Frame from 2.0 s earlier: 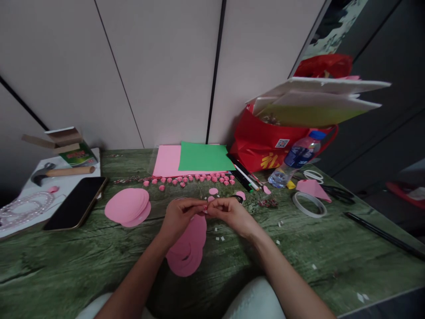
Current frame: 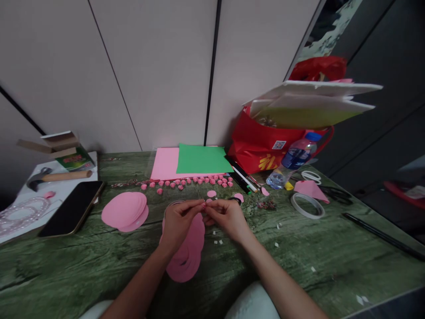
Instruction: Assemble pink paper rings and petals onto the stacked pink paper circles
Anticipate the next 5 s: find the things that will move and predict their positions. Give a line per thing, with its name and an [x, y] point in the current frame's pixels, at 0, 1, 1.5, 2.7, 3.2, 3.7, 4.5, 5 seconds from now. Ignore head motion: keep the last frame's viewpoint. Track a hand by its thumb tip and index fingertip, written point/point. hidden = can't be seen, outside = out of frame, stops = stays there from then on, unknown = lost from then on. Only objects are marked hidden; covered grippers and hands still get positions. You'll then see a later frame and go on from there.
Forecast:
right hand: [203, 208]/[202, 210] [204, 210]/[204, 211] [205, 210]/[205, 211] [206, 210]/[207, 214] [207, 209]/[206, 213] [210, 205]/[212, 210] [207, 211]/[208, 206] [210, 208]/[206, 209]

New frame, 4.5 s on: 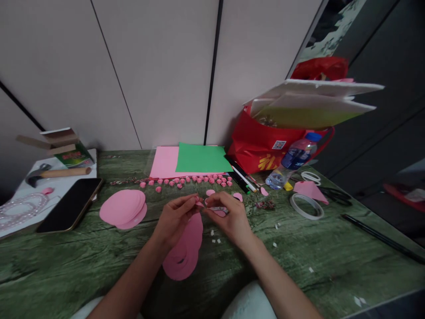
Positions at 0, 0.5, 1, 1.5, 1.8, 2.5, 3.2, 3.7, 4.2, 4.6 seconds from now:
left hand: [197, 200]/[198, 197] [200, 202]/[200, 199] [201, 203]/[200, 196] [201, 204]/[201, 199] [200, 203]/[200, 199] [201, 204]/[202, 200] stops

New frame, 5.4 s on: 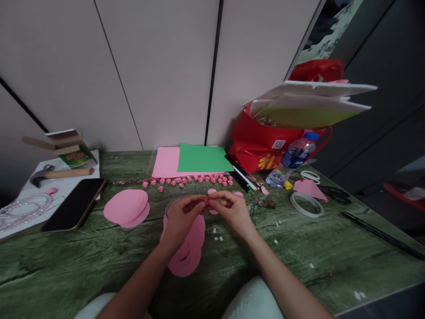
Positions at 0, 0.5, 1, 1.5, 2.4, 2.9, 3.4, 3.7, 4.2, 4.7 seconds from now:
small pink paper rose: [207, 201] [210, 193] [191, 181] [186, 185] hidden hidden hidden hidden hidden hidden
thin tape roll: [177, 212] [177, 212] [177, 212] [177, 212] [173, 203] [179, 217] [181, 230] stops
pink paper spiral: hidden hidden [185, 225] [185, 225] [187, 226] [273, 141] [196, 180] [193, 190] [191, 206] [191, 207]
left hand: [207, 204]/[208, 199] [199, 206]/[202, 200] unknown
right hand: [209, 203]/[209, 198] [212, 193]/[210, 191] [196, 184]/[192, 185] [202, 192]/[197, 194] [192, 223]/[194, 219] [302, 147]/[294, 151] [204, 182]/[209, 185] [197, 198]/[203, 183] [195, 195]/[195, 193] [195, 199]/[196, 193]

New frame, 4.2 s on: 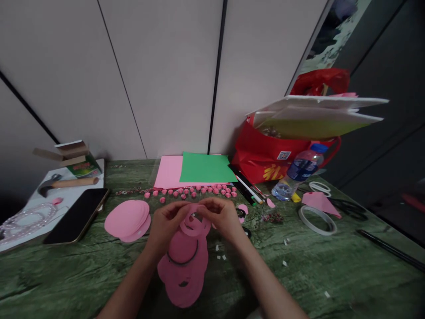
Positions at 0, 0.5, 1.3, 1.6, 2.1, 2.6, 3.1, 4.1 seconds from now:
pink paper spiral: [193, 221] [193, 221] [189, 227] stops
right hand: [197, 211]/[198, 208] [198, 214]/[199, 207] [194, 221]/[194, 209] [195, 214]/[194, 209] [197, 209]/[192, 206] [198, 209]/[196, 208] [198, 212]/[198, 200] [200, 211]/[204, 196]

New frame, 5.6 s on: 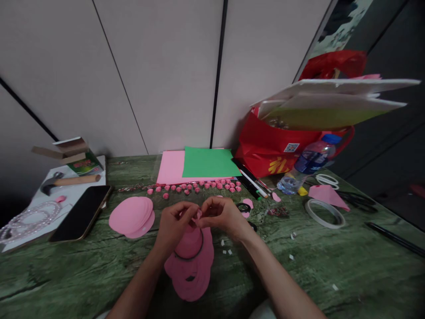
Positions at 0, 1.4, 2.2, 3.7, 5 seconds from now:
pink paper spiral: [193, 223] [191, 227] [194, 230] [198, 220] [200, 229]
left hand: [199, 207]/[200, 214] [195, 206]/[195, 207] [199, 208]/[199, 211] [193, 205]/[196, 203] [202, 211]/[202, 217]
right hand: [198, 227]/[203, 215] [206, 206]/[204, 199] [203, 213]/[208, 203] [206, 206]/[208, 202] [202, 210]/[205, 205]

